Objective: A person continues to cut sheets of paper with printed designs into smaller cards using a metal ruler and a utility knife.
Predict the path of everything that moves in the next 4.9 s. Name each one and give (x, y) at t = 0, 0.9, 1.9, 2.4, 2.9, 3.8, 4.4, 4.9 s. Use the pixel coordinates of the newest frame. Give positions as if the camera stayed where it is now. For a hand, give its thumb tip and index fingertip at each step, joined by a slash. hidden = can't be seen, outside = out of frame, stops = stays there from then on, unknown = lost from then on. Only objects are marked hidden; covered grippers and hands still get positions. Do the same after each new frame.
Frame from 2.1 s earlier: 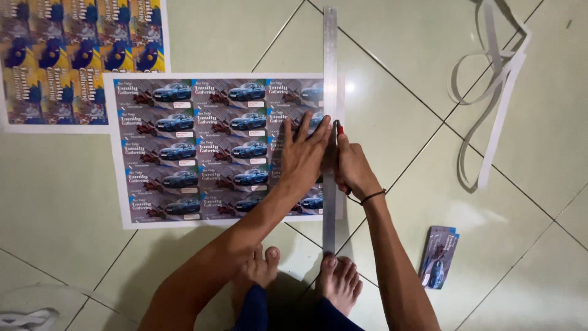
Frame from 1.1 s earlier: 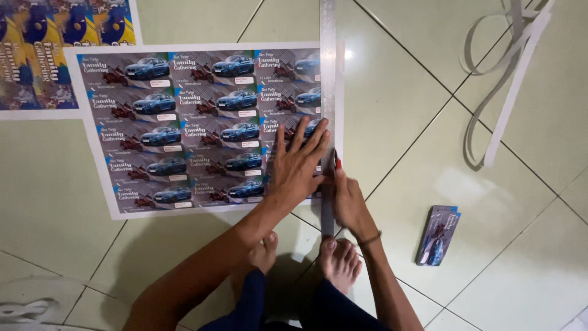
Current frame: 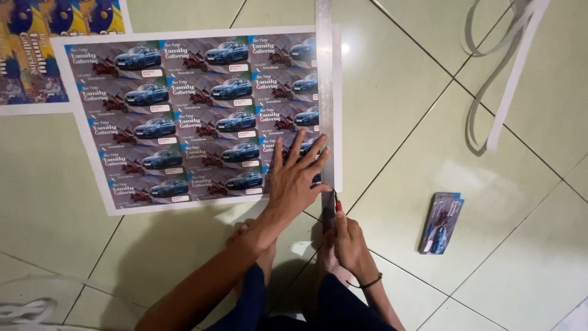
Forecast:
long metal ruler: (325, 103) (321, 121) (300, 123) (302, 117) (304, 115) stops
red utility knife: (339, 208) (334, 208) (326, 212) (323, 213) (329, 214) stops
printed sheet of blue car cards: (204, 120) (209, 126) (268, 121) (269, 119) stops
left hand: (329, 190)/(330, 150) (258, 177)/(217, 107) (290, 104)/(279, 66) (307, 110)/(293, 60) (305, 98)/(282, 49) (301, 79)/(290, 34) stops
right hand: (340, 211)/(340, 238) (321, 214)/(333, 216) (308, 213)/(324, 202) (308, 211)/(322, 202) (312, 211)/(325, 206) (312, 212)/(326, 205) (311, 211)/(325, 205) (311, 217)/(327, 211)

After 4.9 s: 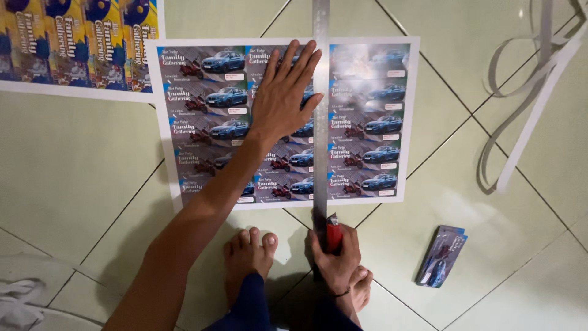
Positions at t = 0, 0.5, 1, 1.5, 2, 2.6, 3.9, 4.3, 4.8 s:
red utility knife: (334, 235) (333, 235) (332, 235) (332, 235) (332, 234) (334, 235) (341, 232) (338, 207) (353, 170)
left hand: (325, 92)/(319, 51) (324, 93)/(318, 51) (323, 92)/(319, 51) (323, 92)/(319, 51) (324, 91)/(320, 50) (325, 91)/(320, 50) (324, 91)/(321, 51) (325, 92)/(321, 51) (329, 130)/(324, 52)
right hand: (314, 231)/(330, 227) (314, 232)/(329, 226) (315, 232)/(329, 226) (315, 232)/(329, 227) (315, 232)/(329, 228) (316, 231)/(328, 228) (324, 225)/(334, 224) (327, 216)/(338, 217) (338, 172)/(345, 178)

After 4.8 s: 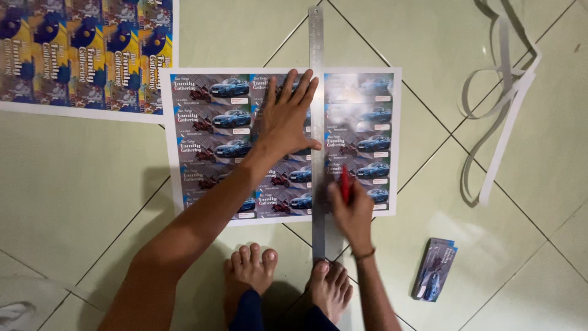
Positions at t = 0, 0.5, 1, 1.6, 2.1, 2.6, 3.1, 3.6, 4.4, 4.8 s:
red utility knife: (345, 185) (334, 90) (328, 86) (329, 130) (328, 135) (327, 178) (326, 206) (327, 214) (336, 235) (328, 237)
left hand: (323, 149)/(318, 81) (316, 157)/(318, 89) (317, 156)/(316, 90) (307, 147)/(317, 107) (305, 171)/(316, 132) (314, 183)/(317, 154) (316, 206)/(317, 171) (315, 216)/(317, 182) (315, 219)/(314, 177) (253, 197)/(241, 132)
right hand: (332, 187)/(339, 193) (338, 95)/(323, 122) (327, 90)/(315, 121) (328, 133)/(315, 163) (323, 138)/(314, 166) (329, 182)/(319, 214) (328, 210)/(320, 239) (328, 220)/(320, 249) (335, 243)/(329, 262) (308, 243)/(330, 244)

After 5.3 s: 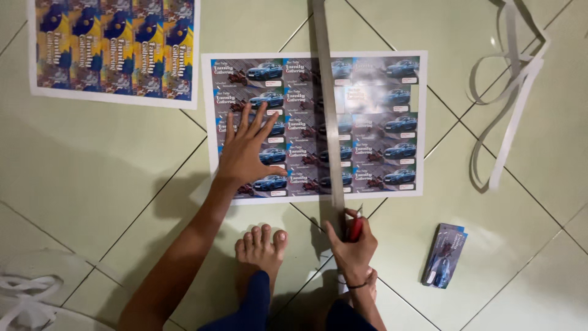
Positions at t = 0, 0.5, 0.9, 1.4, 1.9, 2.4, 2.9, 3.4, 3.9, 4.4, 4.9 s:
long metal ruler: (330, 124) (332, 139) (322, 138) (316, 137) (318, 139) (318, 137) stops
red utility knife: (356, 228) (348, 231) (337, 220) (328, 221) (329, 224) (329, 223) (330, 222) (329, 222) (329, 221) (329, 222) (329, 229)
printed sheet of blue car cards: (316, 127) (349, 125) stops
left hand: (288, 173)/(278, 112) (311, 141)/(300, 99) (314, 123)/(305, 85) (320, 127)/(312, 87) (317, 119)/(307, 80) (319, 103)/(310, 62) (319, 106)/(314, 64) stops
right hand: (328, 222)/(345, 215) (326, 225)/(343, 219) (319, 220)/(336, 212) (313, 220)/(330, 211) (315, 220)/(331, 211) (315, 220)/(330, 213) (316, 219)/(331, 212) (316, 220)/(332, 211) (316, 219)/(331, 211) (316, 220)/(331, 211) (315, 227)/(330, 219)

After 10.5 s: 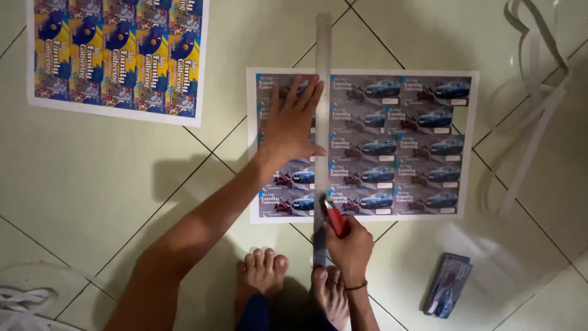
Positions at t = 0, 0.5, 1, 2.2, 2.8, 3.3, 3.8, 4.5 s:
long metal ruler: (322, 153) (324, 153) (323, 155) (323, 146) (322, 144) (320, 142) (321, 145) (321, 164)
red utility knife: (335, 219) (343, 117) (333, 92) (332, 156) (331, 187) (327, 218) (328, 236) (338, 232)
left hand: (326, 156)/(323, 84) (319, 139)/(324, 95) (324, 151)/(319, 108) (315, 178)/(322, 134) (316, 195)/(323, 160) (320, 209)/(324, 175) (320, 220)/(323, 185) (302, 227)/(316, 184)
right hand: (326, 224)/(335, 230) (349, 107)/(330, 129) (332, 88)/(320, 121) (329, 153)/(318, 183) (333, 189)/(323, 216) (329, 221)/(329, 246) (328, 237)/(323, 263) (312, 242)/(333, 245)

